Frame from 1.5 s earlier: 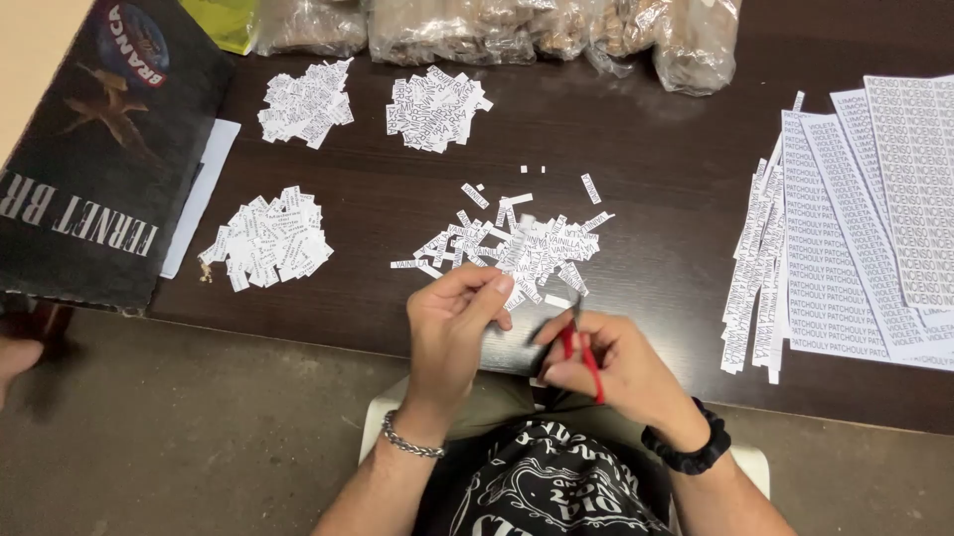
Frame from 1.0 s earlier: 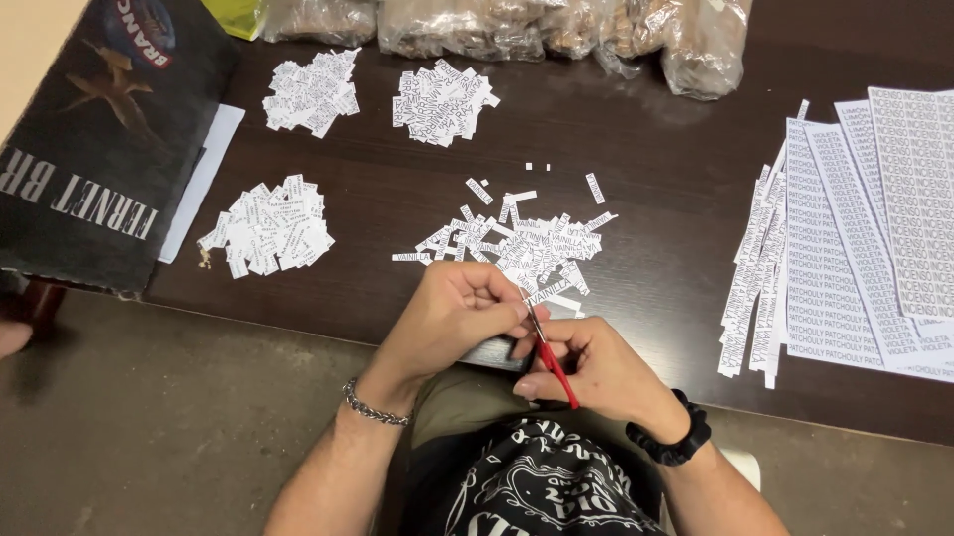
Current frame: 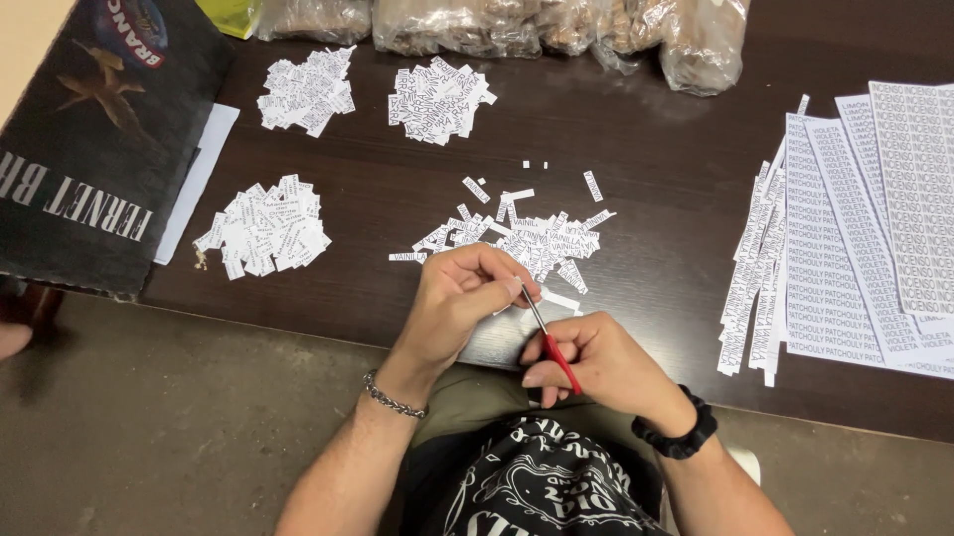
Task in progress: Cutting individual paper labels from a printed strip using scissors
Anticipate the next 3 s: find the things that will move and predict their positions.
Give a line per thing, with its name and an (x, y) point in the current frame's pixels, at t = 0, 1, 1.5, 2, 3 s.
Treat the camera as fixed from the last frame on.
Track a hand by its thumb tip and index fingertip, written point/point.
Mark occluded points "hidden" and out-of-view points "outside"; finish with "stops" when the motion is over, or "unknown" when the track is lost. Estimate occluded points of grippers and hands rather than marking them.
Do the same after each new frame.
red-handled scissors: (549, 342) (640, 329) (606, 332) (588, 340) (570, 342)
short printed label strip: (520, 292) (505, 340) (532, 333) (488, 291) (526, 297)
left hand: (519, 286)/(516, 289) (492, 336)/(471, 324) (501, 318)/(480, 299) (486, 290)/(499, 297) (529, 289)/(539, 306)
right hand: (521, 382)/(522, 373) (587, 342)/(589, 316) (549, 347)/(564, 312) (544, 360)/(552, 327) (526, 365)/(534, 359)

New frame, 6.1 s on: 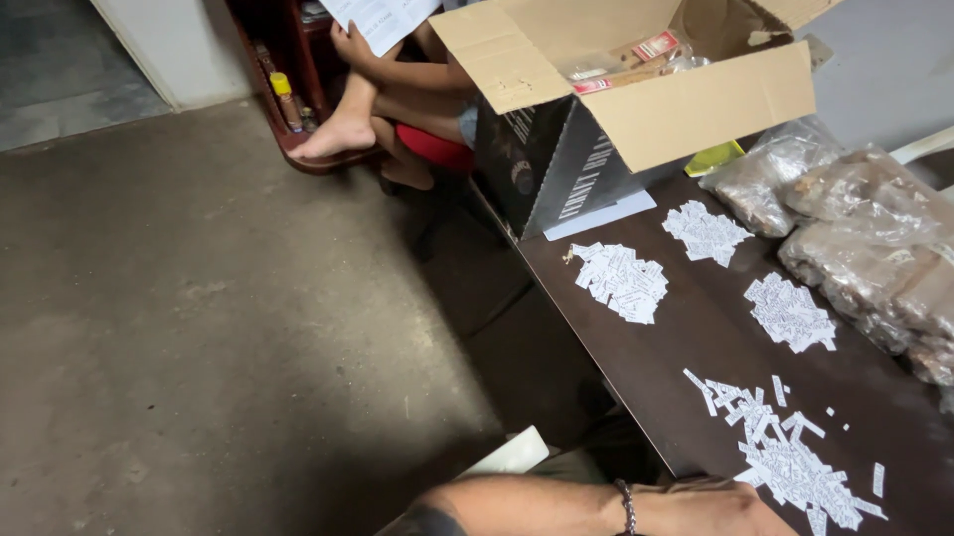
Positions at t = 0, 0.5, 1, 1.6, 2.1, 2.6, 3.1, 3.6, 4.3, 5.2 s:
long printed label strip: hidden hidden hidden hidden hidden outside outside outside outside (757, 446)
left hand: (726, 528)/(730, 535) outside outside outside outside outside outside outside outside/(792, 533) (836, 502)/(836, 529)

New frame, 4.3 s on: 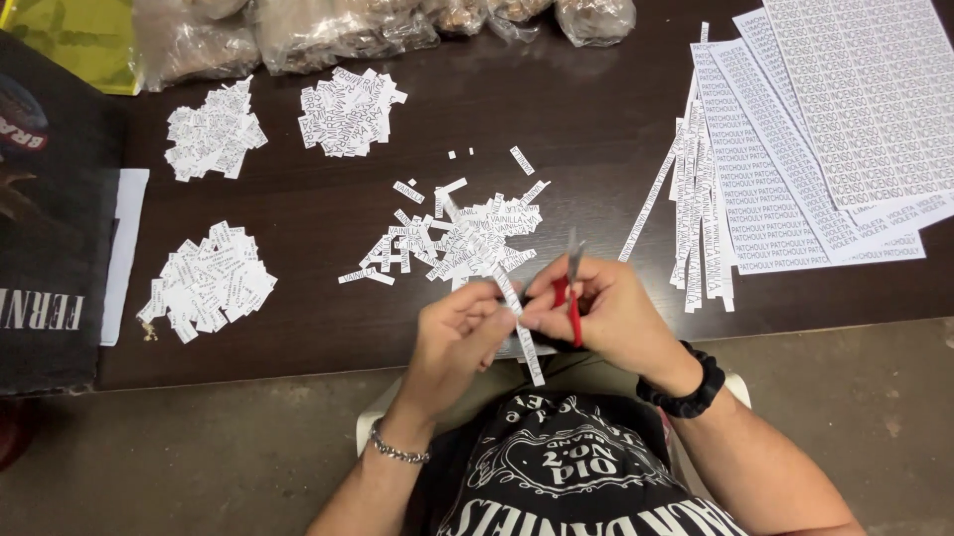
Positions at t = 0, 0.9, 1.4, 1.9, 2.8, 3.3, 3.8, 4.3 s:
red-handled scissors: (571, 295) (615, 256) (547, 302) (546, 301) (530, 311) (532, 306) (530, 302) (602, 243)
long printed label strip: (519, 323) (408, 322) (448, 282) (448, 278) (441, 271) (459, 274) (432, 280) (447, 277)
left hand: (514, 316)/(517, 302) (490, 279)/(511, 293) (504, 265)/(514, 271) (498, 263)/(506, 270) (482, 253)/(495, 261) (502, 262)/(509, 264) (494, 257)/(509, 265) (476, 263)/(485, 272)
right hand: (520, 328)/(526, 289) (557, 272)/(567, 249) (513, 344)/(511, 318) (507, 340)/(510, 322) (495, 363)/(488, 325) (503, 343)/(501, 325) (489, 331)/(494, 326) (545, 251)/(560, 230)

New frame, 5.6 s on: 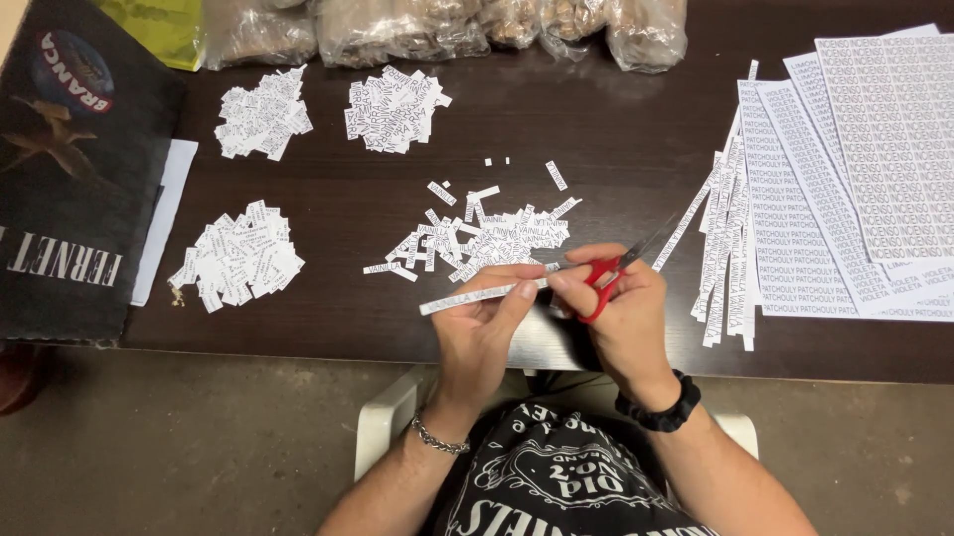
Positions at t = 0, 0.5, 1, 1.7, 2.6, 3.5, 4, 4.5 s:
red-handled scissors: (614, 272) (541, 327) (540, 324) (626, 275) (537, 326) (550, 334) (548, 331) (623, 313)
long printed label strip: (486, 293) (499, 273) (502, 282) (514, 282) (509, 282) (523, 277) (532, 282) hidden
left hand: (535, 282)/(536, 288) (519, 271)/(527, 280) (520, 275)/(526, 288) (509, 283)/(516, 294) (514, 279)/(519, 282) (513, 277)/(514, 281) (524, 285)/(526, 282) (507, 267)/(507, 264)
right hand: (553, 279)/(570, 256) (501, 368)/(498, 327) (502, 354)/(507, 341) (566, 275)/(583, 254) (496, 353)/(502, 348) (523, 376)/(522, 348) (510, 363)/(520, 355) (590, 327)/(578, 308)

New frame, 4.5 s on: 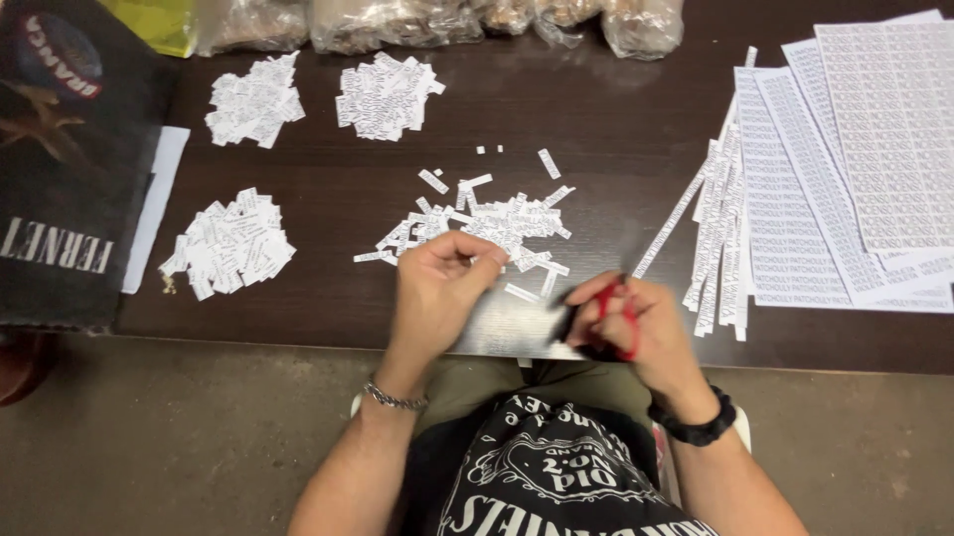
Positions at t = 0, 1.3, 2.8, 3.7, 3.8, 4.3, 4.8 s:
red-handled scissors: (616, 302) (634, 327) (552, 306) (522, 320) (533, 304) (522, 329) (503, 329)
long printed label strip: (671, 220) (619, 302) (277, 339) (324, 323) (325, 326) (334, 321) (350, 321)
left hand: (499, 257)/(499, 253) (564, 403)/(542, 407) (416, 279)/(438, 300) (450, 280)/(462, 287) (449, 281)/(459, 290) (453, 282)/(463, 286) (469, 282)/(478, 298)
right hand: (582, 317)/(571, 298) (568, 344)/(582, 332) (504, 340)/(510, 312) (481, 361)/(486, 328) (489, 331)/(495, 317) (484, 379)/(483, 339) (465, 368)/(468, 345)

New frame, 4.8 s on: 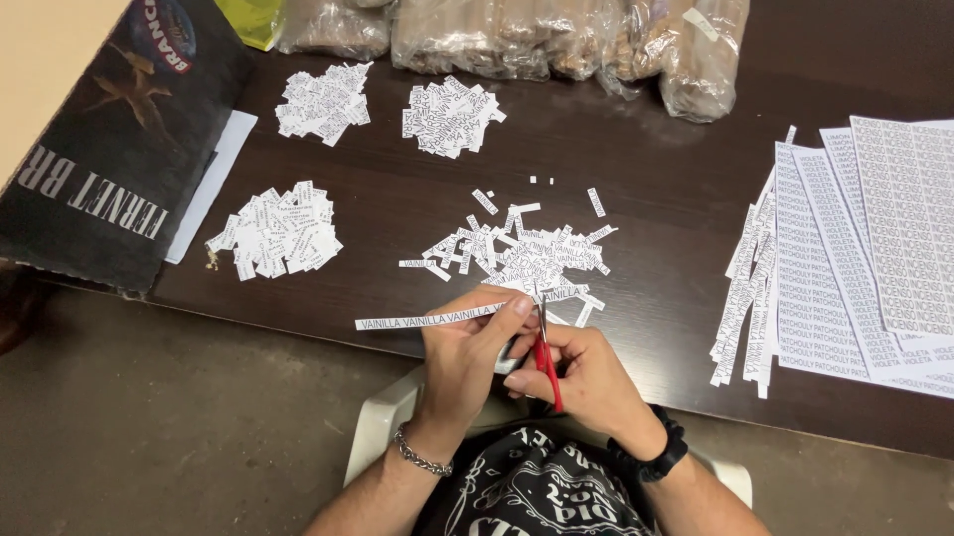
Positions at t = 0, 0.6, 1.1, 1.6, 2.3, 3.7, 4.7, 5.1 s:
red-handled scissors: (544, 351) (550, 342) (632, 302) (552, 349) (588, 325) (541, 343) (547, 357) (543, 348)
long printed label strip: (470, 313) (450, 318) (477, 308) (494, 303) (478, 306) (516, 298) (519, 287) (541, 298)
left hand: (527, 300)/(530, 316) (518, 299)/(523, 320) (526, 312)/(526, 317) (525, 301)/(539, 307) (528, 299)/(530, 304) (519, 294)/(525, 301) (501, 293)/(514, 292) (529, 302)/(532, 316)
right hand: (504, 383)/(506, 361) (508, 364)/(516, 359) (563, 306)/(582, 285) (518, 386)/(516, 357) (530, 332)/(535, 316) (499, 372)/(512, 369) (512, 394)/(508, 355) (500, 377)/(512, 367)

